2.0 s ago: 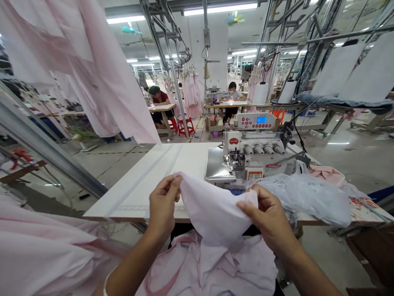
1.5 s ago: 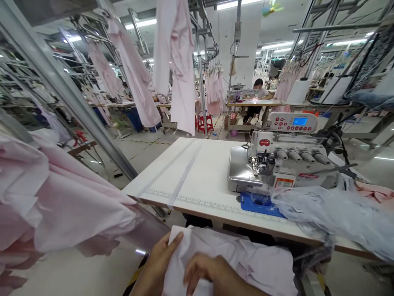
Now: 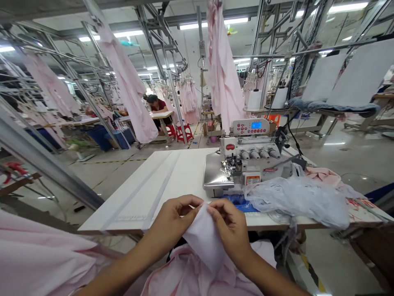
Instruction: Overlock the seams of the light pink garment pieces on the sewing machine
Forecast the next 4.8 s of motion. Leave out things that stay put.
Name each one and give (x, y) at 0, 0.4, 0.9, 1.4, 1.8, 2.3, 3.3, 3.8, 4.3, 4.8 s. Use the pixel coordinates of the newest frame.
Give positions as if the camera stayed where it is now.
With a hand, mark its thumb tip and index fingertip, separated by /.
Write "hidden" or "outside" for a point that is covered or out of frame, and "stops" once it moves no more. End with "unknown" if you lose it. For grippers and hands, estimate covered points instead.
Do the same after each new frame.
light pink garment: (206, 263) (206, 261) (220, 248) (215, 224) (223, 232) (219, 214) (209, 200) (211, 191) (220, 205) (219, 205)
left hand: (207, 209)/(209, 209) (208, 210)/(211, 210) (217, 208)/(227, 211) (218, 170)/(218, 172) (230, 189)/(231, 178) (212, 191)/(201, 185) (202, 160)/(196, 161) (209, 117)/(204, 122) (230, 178)/(231, 181) (230, 175)/(230, 179)
right hand: (209, 209)/(207, 213) (210, 207)/(211, 214) (220, 230)/(217, 233) (221, 202)/(224, 211) (227, 210)/(238, 224) (228, 203)/(230, 218) (232, 214)/(235, 232) (233, 184)/(241, 198) (231, 203)/(244, 209) (225, 208)/(233, 179)

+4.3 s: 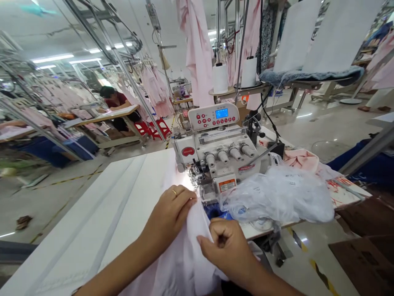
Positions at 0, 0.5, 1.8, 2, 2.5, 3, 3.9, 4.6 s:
light pink garment: (179, 255) (178, 252) (184, 254) (184, 257) (175, 253) (140, 264) (135, 240) (136, 244)
left hand: (193, 201)/(197, 202) (192, 197)/(195, 200) (191, 204)/(197, 198) (193, 206)/(199, 199) (188, 209)/(188, 192) (122, 208)/(122, 209) unknown
right hand: (196, 241)/(215, 246) (192, 245)/(202, 195) (204, 235)/(216, 254) (206, 237)/(217, 255) (201, 239)/(206, 249) (196, 262)/(201, 278) (189, 244)/(193, 256) (191, 239)/(203, 255)

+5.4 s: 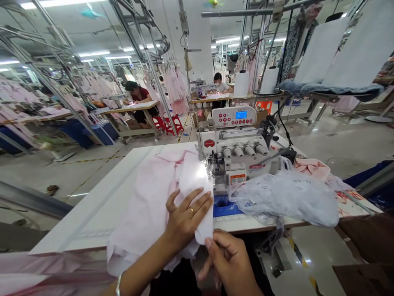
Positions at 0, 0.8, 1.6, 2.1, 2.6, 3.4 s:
light pink garment: (157, 210) (162, 214) (113, 223) hidden hidden hidden
left hand: (203, 209)/(214, 200) (189, 164)/(203, 164) unknown
right hand: (203, 239)/(199, 254) (211, 183)/(206, 208) (162, 245)/(169, 201) unknown

